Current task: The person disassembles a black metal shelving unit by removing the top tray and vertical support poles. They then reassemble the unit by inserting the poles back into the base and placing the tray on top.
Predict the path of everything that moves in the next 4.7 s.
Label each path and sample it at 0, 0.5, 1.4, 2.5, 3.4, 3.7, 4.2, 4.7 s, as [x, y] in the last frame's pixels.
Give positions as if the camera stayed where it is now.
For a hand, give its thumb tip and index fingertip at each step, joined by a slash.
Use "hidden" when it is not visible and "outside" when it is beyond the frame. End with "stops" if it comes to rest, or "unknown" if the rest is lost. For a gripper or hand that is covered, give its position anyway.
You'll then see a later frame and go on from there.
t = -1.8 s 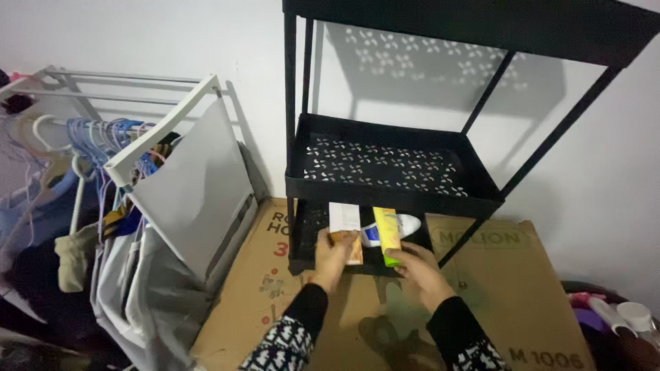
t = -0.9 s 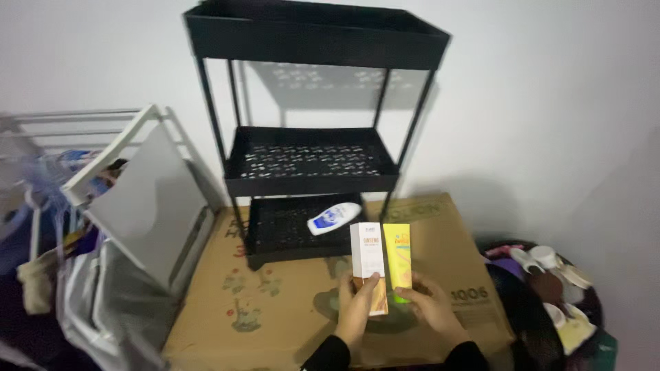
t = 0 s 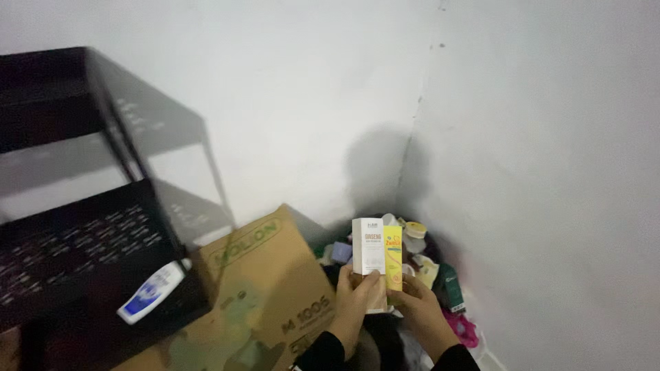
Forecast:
white and orange cosmetic box: [370, 264] [435, 244] [420, 242] [408, 229] [407, 228] [409, 225] [406, 226] [415, 224]
yellow tube with green cap: [393, 260] [469, 227] [445, 228] [454, 234] [452, 228] [449, 226] [448, 221] [459, 206]
left hand: [374, 272]/[366, 268] [439, 249]/[429, 247] [421, 234]/[418, 244] [408, 226]/[403, 230] [408, 224]/[401, 228] [408, 222]/[403, 226] [408, 223]/[402, 226] [415, 225]/[413, 230]
right hand: [390, 292]/[390, 279] [455, 263]/[451, 257] [432, 261]/[432, 262] [445, 264]/[459, 266] [454, 255]/[454, 249] [451, 253]/[451, 248] [437, 244]/[447, 238] [432, 217]/[426, 214]

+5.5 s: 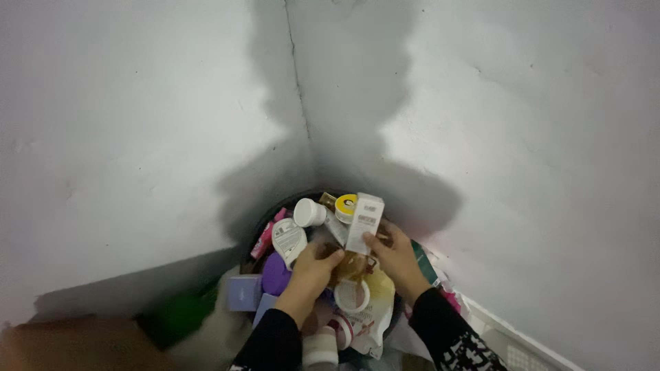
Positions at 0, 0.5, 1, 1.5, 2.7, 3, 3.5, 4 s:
white and orange cosmetic box: [360, 235] [396, 228] [406, 255] [390, 277] [377, 273] [383, 268] [391, 267] [391, 267]
left hand: [339, 252]/[333, 245] [326, 248]/[315, 230] [341, 254]/[336, 238] [343, 257]/[337, 240] [331, 258]/[323, 240] [329, 241]/[322, 223] [315, 242]/[309, 223] [186, 322]/[184, 298]
right hand: [366, 235]/[372, 220] [404, 226]/[407, 215] [413, 253]/[417, 240] [397, 275]/[401, 263] [381, 269]/[387, 269] [392, 253]/[403, 249] [413, 229]/[411, 225] [332, 249]/[329, 240]

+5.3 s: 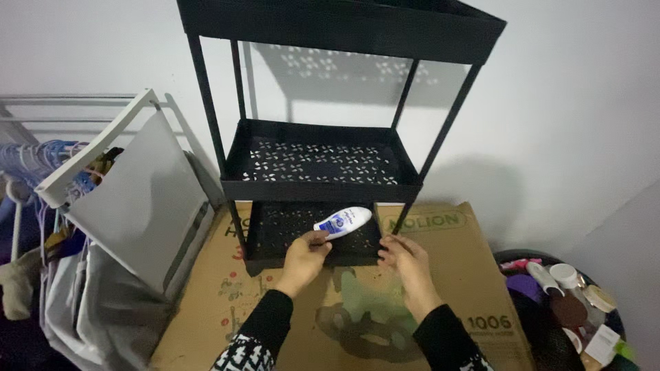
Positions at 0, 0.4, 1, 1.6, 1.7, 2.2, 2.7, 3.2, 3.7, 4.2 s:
white and blue lotion bottle: [343, 222] [339, 223] [343, 223] [333, 227] [335, 233] [371, 252] [482, 274] [626, 309] outside outside
left hand: [327, 246]/[324, 236] [320, 238]/[308, 218] [329, 245]/[323, 226] [319, 253]/[318, 233] [318, 263]/[317, 240] [350, 283]/[350, 257] [452, 302]/[448, 272] [581, 328]/[582, 301] [615, 352]/[605, 320] [617, 357]/[606, 337]
right hand: [388, 241]/[387, 238] [377, 237]/[373, 235] [376, 233]/[374, 232] [365, 231]/[367, 234] [363, 233]/[360, 231] [398, 255]/[392, 247] [506, 278]/[496, 270] [647, 319]/[628, 312] outside outside/[657, 366]

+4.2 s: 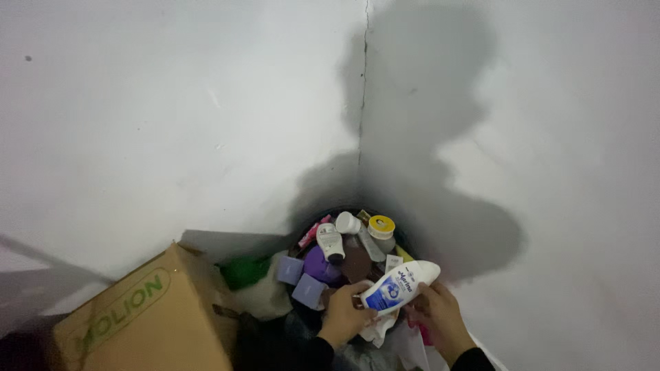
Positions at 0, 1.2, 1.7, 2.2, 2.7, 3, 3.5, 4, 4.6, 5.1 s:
white and blue lotion bottle: [399, 286] [374, 228] [371, 231] [380, 249] stops
left hand: [375, 313]/[369, 288] [345, 282]/[331, 252] [346, 283]/[333, 253] [342, 282]/[330, 256] [313, 268]/[300, 243] [217, 264]/[199, 240] outside unknown
right hand: [421, 284]/[415, 283] [385, 237]/[389, 234] [383, 239]/[379, 238] [383, 260]/[384, 252] [369, 230]/[372, 228] [301, 239]/[301, 209] outside outside [188, 327]/[206, 279] [383, 256]/[375, 232]

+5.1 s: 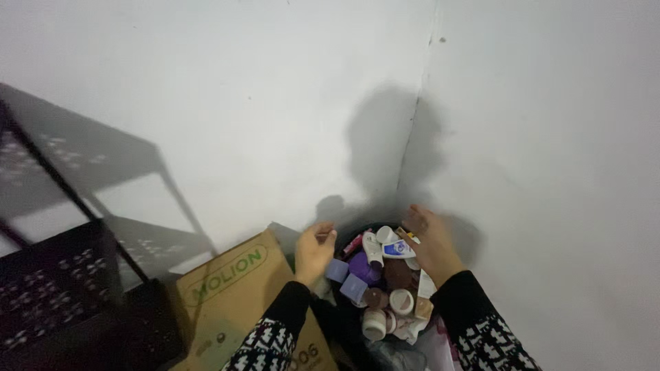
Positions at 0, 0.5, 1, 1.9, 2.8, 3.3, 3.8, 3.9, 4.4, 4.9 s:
white bottle with black cap: [372, 250] [372, 250] [379, 237] [363, 216] [252, 248] [217, 277] [220, 286] [220, 286] [223, 289] [208, 293]
left hand: [332, 233]/[330, 225] [357, 253]/[351, 249] [387, 257]/[374, 258] [364, 233]/[361, 230] [208, 260]/[199, 266] [219, 288]/[200, 282] [193, 319]/[162, 305] [198, 325]/[164, 305] [182, 337]/[144, 323] [168, 332]/[136, 323]
right hand: [416, 217]/[409, 206] [420, 222]/[412, 223] [419, 226]/[418, 229] [375, 224]/[369, 219] [265, 254]/[267, 241] [244, 274]/[244, 257] [232, 286]/[231, 267] [234, 285]/[231, 268] [233, 287]/[230, 269] [215, 293]/[217, 281]

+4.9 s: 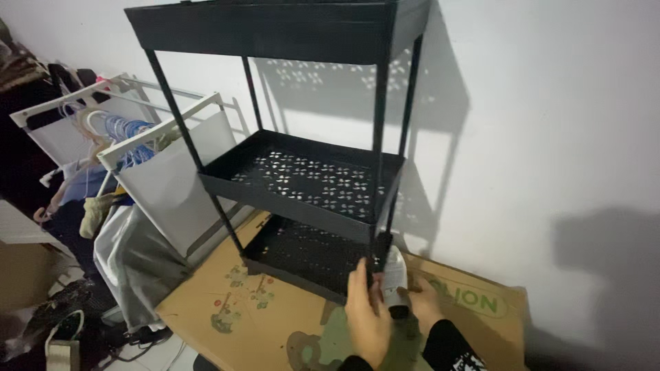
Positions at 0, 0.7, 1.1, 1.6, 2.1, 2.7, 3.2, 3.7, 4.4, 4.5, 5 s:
left hand: [372, 288]/[362, 259] [381, 293]/[381, 261] [385, 294]/[382, 261] [379, 295]/[381, 266] [384, 301]/[389, 265] [337, 291]/[328, 250] [281, 264]/[283, 240] [236, 305]/[235, 274] [214, 253]/[218, 224] [214, 238]/[220, 211] [247, 200]/[241, 162]
right hand: [399, 287]/[405, 278] [394, 299]/[397, 284] [396, 292]/[403, 266] [399, 291]/[402, 274] [400, 286]/[402, 270] [417, 269]/[415, 264] [425, 275]/[427, 264] [411, 305]/[414, 288] [361, 267]/[384, 249] [360, 252]/[383, 236] [391, 221]/[414, 212]

